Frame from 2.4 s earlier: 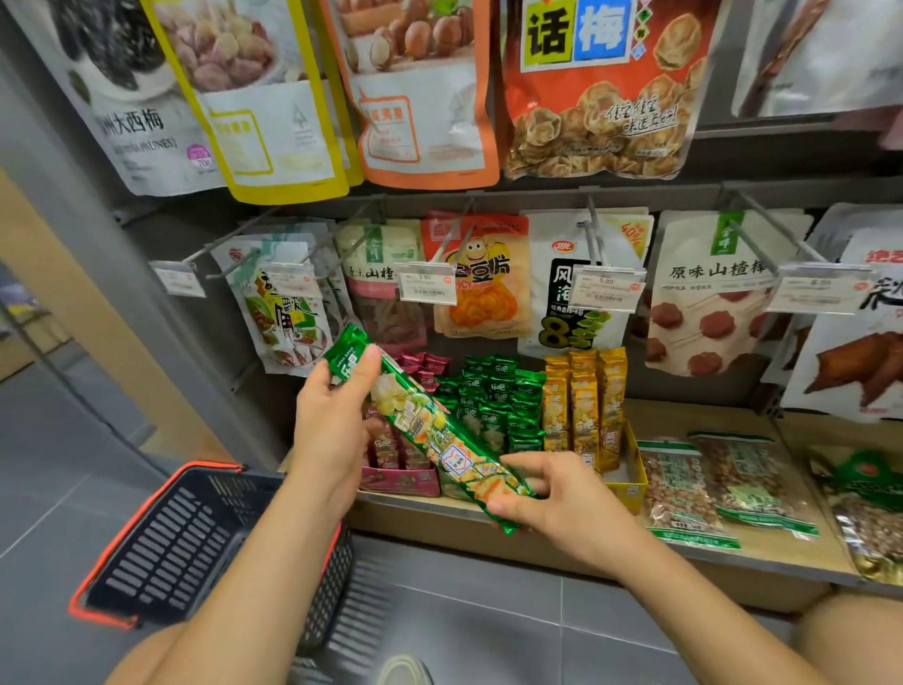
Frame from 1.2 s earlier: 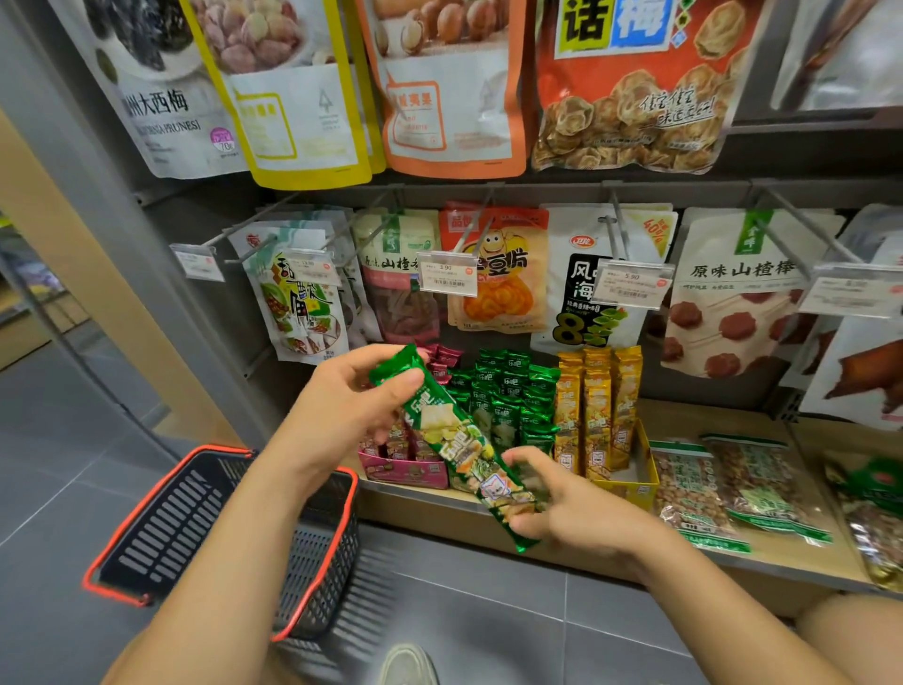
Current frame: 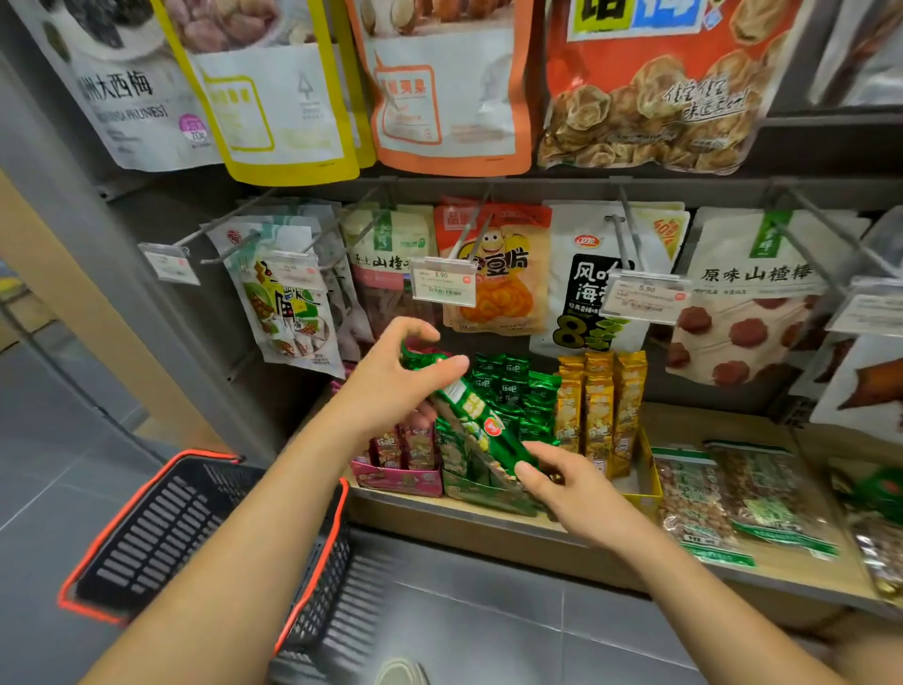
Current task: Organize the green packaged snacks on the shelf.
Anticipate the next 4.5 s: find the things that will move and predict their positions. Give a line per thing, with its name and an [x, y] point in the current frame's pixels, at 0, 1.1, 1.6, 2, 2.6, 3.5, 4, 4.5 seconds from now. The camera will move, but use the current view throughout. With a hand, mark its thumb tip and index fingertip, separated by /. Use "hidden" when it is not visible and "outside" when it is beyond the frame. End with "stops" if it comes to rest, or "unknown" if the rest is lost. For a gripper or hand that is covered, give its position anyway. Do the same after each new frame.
long green snack packet: hidden hidden [516, 385] [594, 447] [585, 510] [573, 578] [493, 488] [499, 462]
left hand: [464, 358]/[441, 350] [480, 462]/[493, 443] [501, 463]/[506, 416] [482, 429]/[501, 396] [551, 420]/[566, 412] [533, 472]/[514, 454] [440, 395]/[443, 393] [485, 405]/[475, 406]
right hand: [513, 462]/[507, 439] [495, 417]/[497, 395] [527, 357]/[526, 355] [652, 360]/[641, 353] [580, 415]/[544, 426] [523, 477]/[529, 495] [498, 510]/[500, 515] [533, 474]/[509, 501]

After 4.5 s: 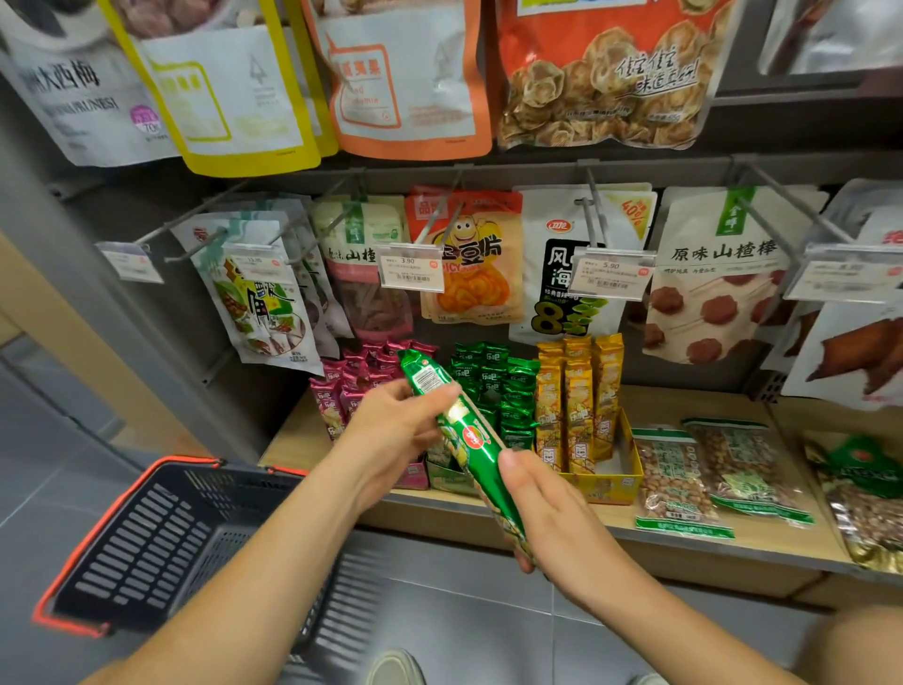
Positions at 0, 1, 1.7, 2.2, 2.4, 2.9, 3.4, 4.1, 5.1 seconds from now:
long green snack packet: [474, 446] [568, 438] [512, 394] [504, 399] [512, 393] [562, 387] [548, 359] [495, 357] hidden
left hand: [459, 390]/[450, 392] [547, 503]/[527, 482] [426, 397]/[428, 355] [399, 376]/[406, 359] [404, 376]/[416, 359] [463, 384]/[469, 363] [457, 433]/[470, 422] [456, 428]/[485, 396] [469, 425]/[485, 379]
right hand: [505, 454]/[485, 484] [632, 354]/[613, 364] [607, 413]/[606, 384] [604, 379]/[582, 374] [621, 373]/[587, 370] [605, 384]/[622, 361] [580, 369]/[592, 320] [507, 340]/[506, 307] [502, 404]/[484, 396]

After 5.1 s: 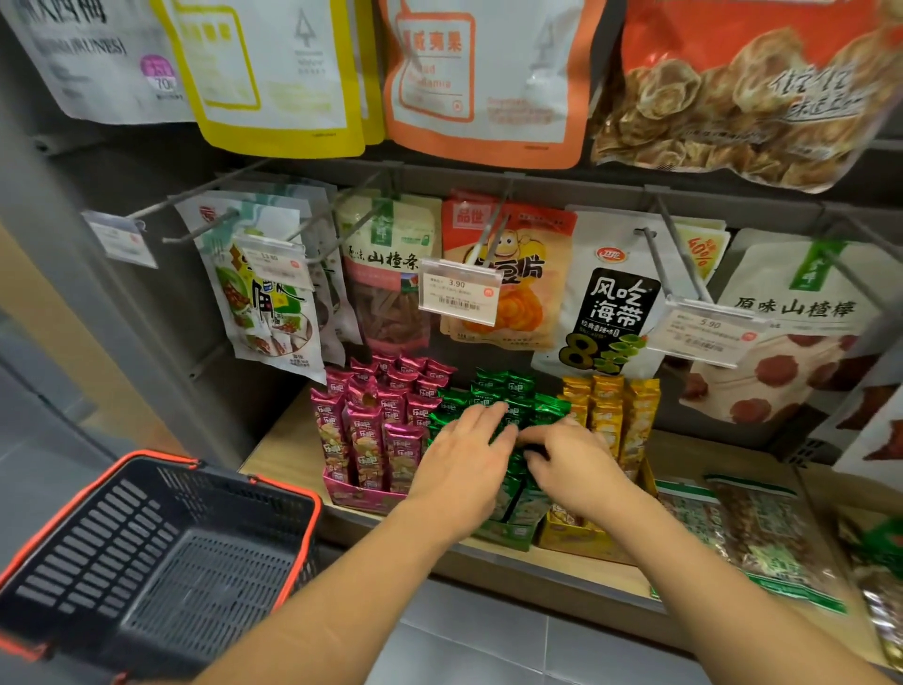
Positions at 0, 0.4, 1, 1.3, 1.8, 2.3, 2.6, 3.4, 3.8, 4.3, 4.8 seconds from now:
long green snack packet: hidden hidden [536, 391] [612, 519] [595, 592] [618, 589] [587, 509] [519, 506] [524, 505] [533, 510] [546, 547]
left hand: [487, 467]/[510, 416] [491, 476]/[504, 421] [501, 482]/[507, 412] [498, 463]/[515, 415] [628, 479]/[631, 487] [554, 411]/[577, 447] [540, 435]/[559, 444] [458, 373]/[473, 386] [511, 420]/[501, 415] [545, 470]/[542, 471] [620, 544]/[585, 530]
right hand: [526, 448]/[504, 434] [514, 393]/[518, 378] [567, 373]/[555, 359] [677, 377]/[659, 379] [612, 468]/[635, 447] [586, 472]/[557, 510] [557, 506]/[574, 493] [542, 523]/[516, 517] [540, 515]/[523, 531] [541, 514]/[541, 531] [618, 457]/[608, 445]

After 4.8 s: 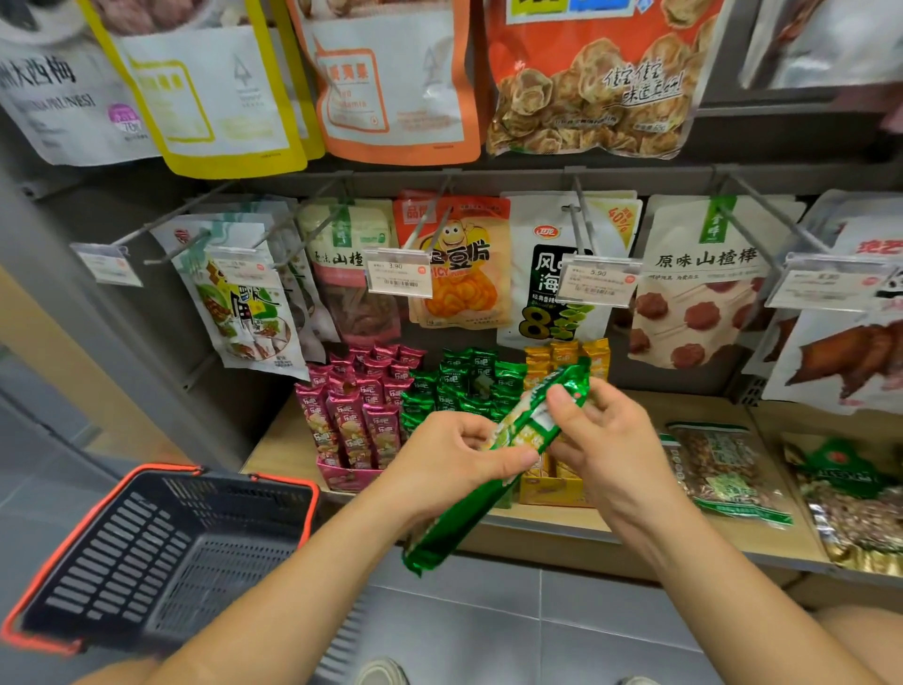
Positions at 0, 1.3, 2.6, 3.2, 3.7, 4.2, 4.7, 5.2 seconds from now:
long green snack packet: [492, 472] [511, 406] [589, 369] [518, 338] [481, 357] hidden hidden hidden
left hand: [543, 456]/[525, 456] [406, 385]/[409, 374] [460, 411]/[477, 369] [458, 434]/[463, 427] [470, 437]/[473, 400] [466, 441]/[472, 385] [493, 420]/[482, 385] [478, 411]/[478, 383]
right hand: [544, 392]/[539, 386] [588, 390]/[576, 396] [629, 370]/[643, 312] [540, 360]/[541, 309] [483, 340]/[485, 305] [481, 396]/[467, 393] [482, 359]/[481, 347] [517, 339]/[506, 324]

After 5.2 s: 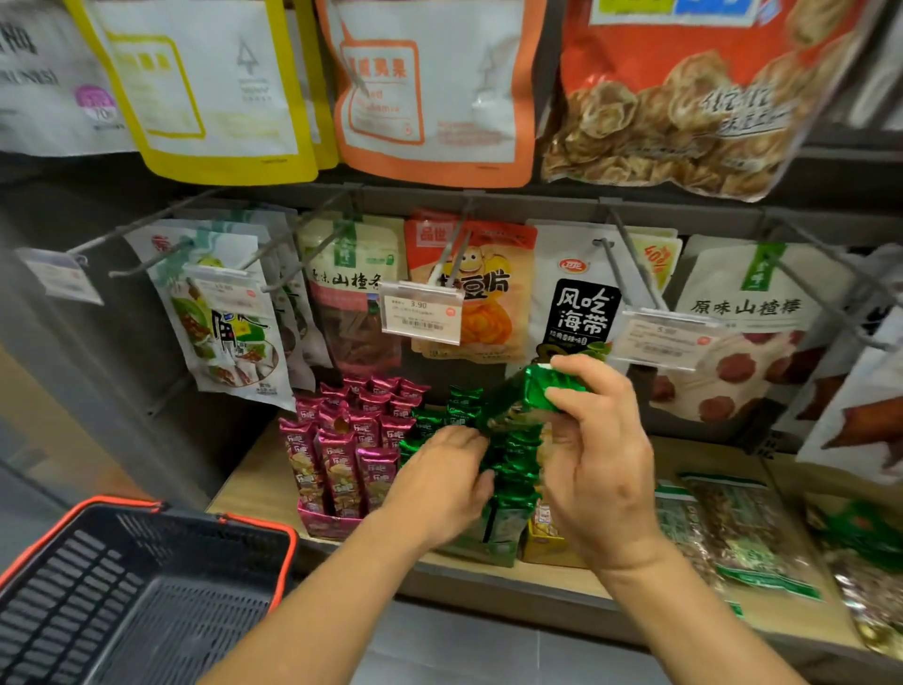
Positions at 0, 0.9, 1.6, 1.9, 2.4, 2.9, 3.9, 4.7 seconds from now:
long green snack packet: [522, 398] [581, 651] [583, 542] [561, 570] [496, 524] [537, 523] [663, 513] [582, 469]
left hand: [492, 465]/[490, 430] [538, 466]/[546, 500] [566, 485]/[576, 472] [510, 441]/[522, 458] [469, 406]/[460, 415] [553, 484]/[551, 484] [580, 630]/[585, 557] [446, 453]/[448, 444]
right hand: [561, 401]/[550, 383] [556, 497]/[506, 522] [554, 552]/[568, 540] [505, 571]/[518, 483] [531, 560]/[504, 569] [589, 506]/[549, 485] [724, 452]/[697, 454] [698, 467]/[672, 448]

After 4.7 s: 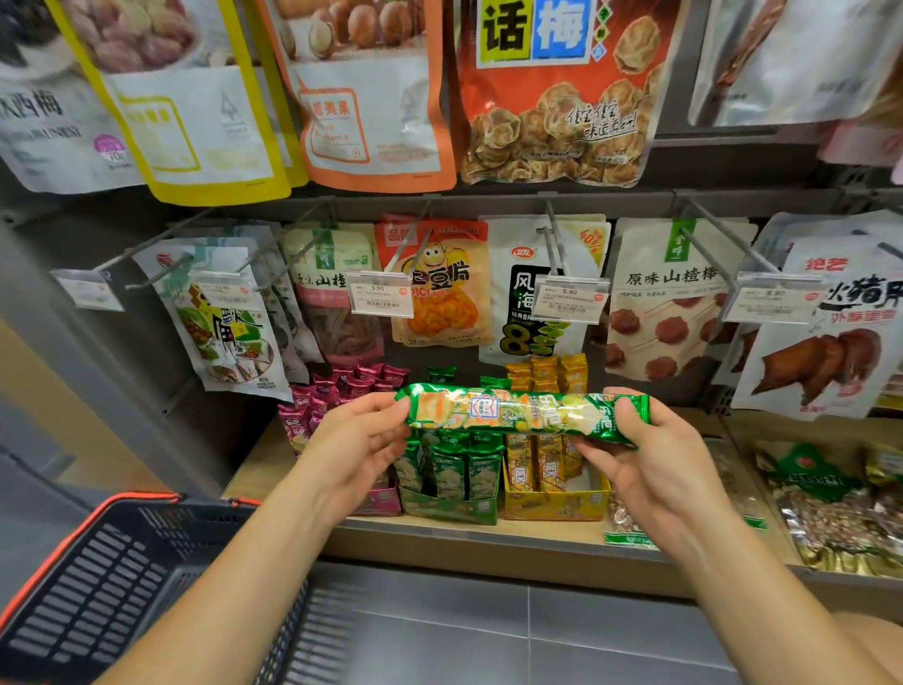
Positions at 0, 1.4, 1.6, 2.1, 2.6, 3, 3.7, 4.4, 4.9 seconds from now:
long green snack packet: [522, 412] [523, 436] [517, 438] [505, 394] [463, 338] [470, 375] hidden hidden hidden
left hand: [411, 408]/[414, 402] [463, 484]/[457, 458] [463, 490]/[447, 458] [456, 415]/[449, 368] [471, 432]/[466, 391] [463, 429]/[462, 401] [442, 435]/[450, 405] [391, 445]/[422, 409] [387, 400]/[393, 394]
right hand: [615, 403]/[595, 390] [588, 399]/[584, 381] [586, 393]/[559, 372] [547, 408]/[531, 352] [506, 359]/[480, 329] [477, 353]/[458, 329] [450, 391]/[454, 401] [445, 447]/[459, 453] [445, 459]/[457, 447]

